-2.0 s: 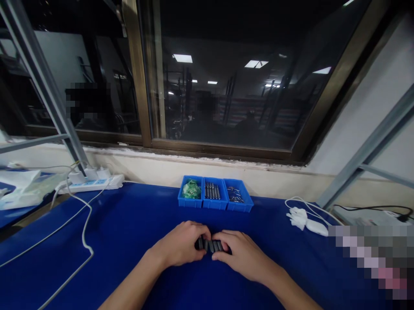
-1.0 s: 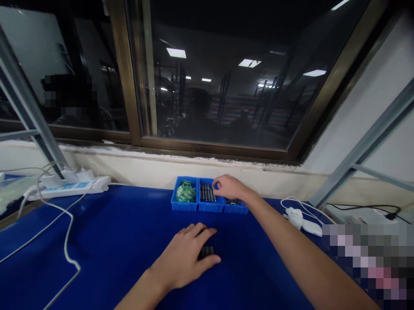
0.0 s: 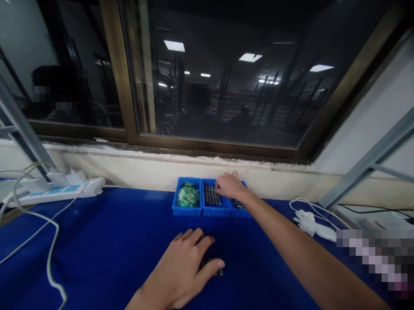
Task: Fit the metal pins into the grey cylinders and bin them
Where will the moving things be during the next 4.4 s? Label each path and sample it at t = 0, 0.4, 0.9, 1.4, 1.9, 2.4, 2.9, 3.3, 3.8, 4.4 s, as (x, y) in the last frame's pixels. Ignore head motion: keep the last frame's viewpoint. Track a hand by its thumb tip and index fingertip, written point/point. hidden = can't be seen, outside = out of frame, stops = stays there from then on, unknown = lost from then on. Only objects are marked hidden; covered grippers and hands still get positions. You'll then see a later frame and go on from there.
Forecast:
grey cylinders: (220, 272) (220, 272) (220, 272) (225, 267) (231, 255) (227, 197) (220, 189) (220, 188) hidden hidden
grey cylinder: hidden hidden (210, 272) (216, 270) (218, 267) stops
left hand: (223, 261)/(217, 246) (224, 263)/(217, 246) (201, 239)/(208, 237) (208, 285)/(209, 259) (213, 281)/(214, 261) (214, 277)/(216, 266) (214, 278)/(215, 265) (215, 277)/(215, 264) (215, 278)/(216, 265) (216, 253)/(211, 250)
right hand: (220, 191)/(220, 193) (221, 188)/(221, 192) (215, 271)/(210, 233) (224, 282)/(219, 260) (232, 269)/(225, 252) (227, 205)/(223, 197) (220, 196)/(219, 189) (219, 194)/(218, 187) (217, 191)/(220, 186) (216, 215)/(214, 217)

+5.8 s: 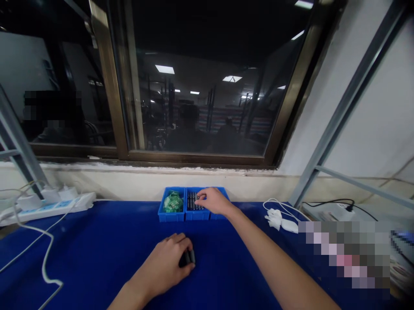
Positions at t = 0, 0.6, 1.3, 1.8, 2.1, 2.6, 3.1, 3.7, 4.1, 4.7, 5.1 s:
grey cylinder: (193, 257) (197, 259) (195, 258) (195, 258) (196, 257) (204, 241) (195, 199) (193, 198) hidden hidden hidden
grey cylinder: (188, 257) (187, 257) (187, 258) (185, 251) (179, 248) (191, 261) (192, 262) (192, 261) (188, 234) stops
left hand: (189, 266)/(191, 258) (194, 268)/(199, 254) (188, 263)/(191, 246) (182, 256)/(185, 253) (179, 251)/(177, 247) (188, 267)/(188, 259) (189, 269)/(189, 261) (189, 270)/(189, 261) (190, 238)/(185, 239) (185, 226)/(188, 236) (186, 228)/(190, 238)
right hand: (195, 205)/(194, 201) (193, 202)/(193, 201) (191, 200)/(191, 202) (201, 237)/(196, 235) (192, 260)/(199, 250) (204, 245)/(205, 239) (193, 204)/(194, 202) (191, 202)/(193, 203) (194, 199)/(193, 201) (191, 238)/(187, 229) (192, 234)/(185, 228)

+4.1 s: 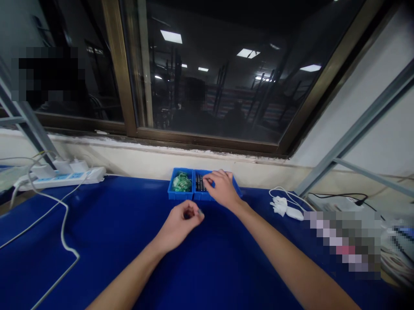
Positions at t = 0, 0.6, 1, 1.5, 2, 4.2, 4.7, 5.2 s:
grey cylinder: (200, 213) (199, 212) (200, 213) (201, 209) (203, 179) hidden hidden hidden
left hand: (203, 217)/(197, 217) (199, 206)/(200, 215) (200, 207)/(202, 216) (197, 204)/(199, 215) (197, 202)/(196, 211) unknown
right hand: (205, 181)/(203, 183) (205, 217)/(200, 209) (205, 213)/(199, 208) (205, 210)/(202, 204) (203, 183)/(204, 184) unknown

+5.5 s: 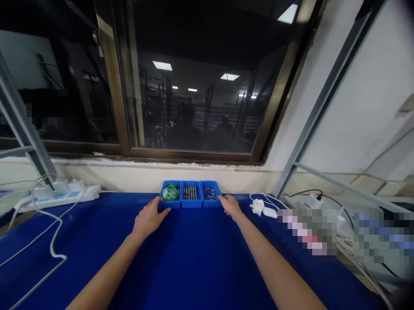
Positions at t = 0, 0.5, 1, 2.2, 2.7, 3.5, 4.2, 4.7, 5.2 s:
blue plastic bin: (170, 195) (159, 224) (178, 223) (183, 218) (176, 220) (169, 221) (155, 210) (162, 195) (169, 192)
blue plastic bin: (212, 195) (225, 219) (209, 221) (208, 218) (208, 219) (211, 219) (222, 216) (219, 197) (213, 193)
pile of small green plastic bags: (171, 193) (159, 223) (181, 224) (177, 233) stops
left hand: (167, 207)/(162, 202) (150, 240)/(148, 238) (171, 240)/(176, 236) (184, 243)/(172, 219) (179, 243)/(165, 222) (168, 243)/(158, 219) (156, 229)/(138, 215) (159, 195)/(150, 193) (168, 198)/(162, 195)
right hand: (217, 195)/(220, 199) (233, 216)/(238, 221) (211, 223)/(217, 226) (203, 234)/(214, 218) (205, 233)/(215, 217) (208, 233)/(219, 215) (220, 226)/(232, 213) (229, 192)/(228, 196) (218, 194)/(221, 200)

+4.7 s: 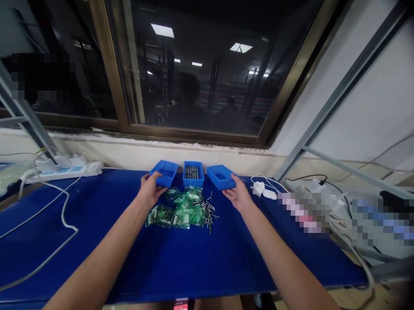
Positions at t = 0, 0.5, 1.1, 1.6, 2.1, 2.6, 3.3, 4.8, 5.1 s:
blue plastic bin: (164, 174) (171, 171) stops
blue plastic bin: (193, 174) (193, 174) (193, 174) (191, 171) (204, 163) (241, 201) (234, 204) stops
pile of small green plastic bags: (178, 209) (178, 209) (178, 209) (178, 209) (178, 209) (187, 209) (187, 209) (188, 207) (188, 211)
left hand: (161, 174)/(152, 172) (170, 177)/(164, 174) (173, 181)/(167, 171) (169, 181)/(167, 176) (170, 179)/(163, 169) (185, 219)/(184, 196) (184, 209)/(182, 196) (190, 217)/(187, 195) (196, 216)/(192, 196)
right hand: (231, 173)/(229, 177) (220, 175)/(223, 181) (201, 183)/(197, 182) (200, 180)/(199, 183) (221, 179)/(216, 180) (269, 216)/(255, 216) (256, 221)/(241, 224) (235, 220)/(244, 203) (237, 221)/(242, 205)

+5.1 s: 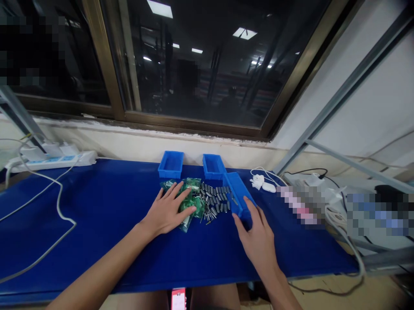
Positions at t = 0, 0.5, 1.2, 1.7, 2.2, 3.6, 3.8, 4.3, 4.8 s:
blue plastic bin: (238, 194) (245, 193) (249, 190) (201, 157) (194, 165) stops
pile of small green plastic bags: (188, 203) (186, 209) (179, 212) (183, 210) stops
thin metal pin: hidden hidden hidden hidden hidden hidden (222, 179) (211, 185) (215, 170)
left hand: (196, 208)/(192, 188) (202, 205)/(196, 186) (217, 191)/(211, 183) (197, 175)/(193, 168) (191, 174)/(188, 164) (188, 185)/(187, 171) stops
right hand: (237, 213)/(243, 197) (245, 211)/(249, 196) (251, 209)/(266, 197) (216, 164)/(226, 163) (217, 176)/(212, 172) (219, 184)/(211, 187) (224, 179)/(217, 181) (216, 185)/(207, 187) (219, 170)/(217, 169)

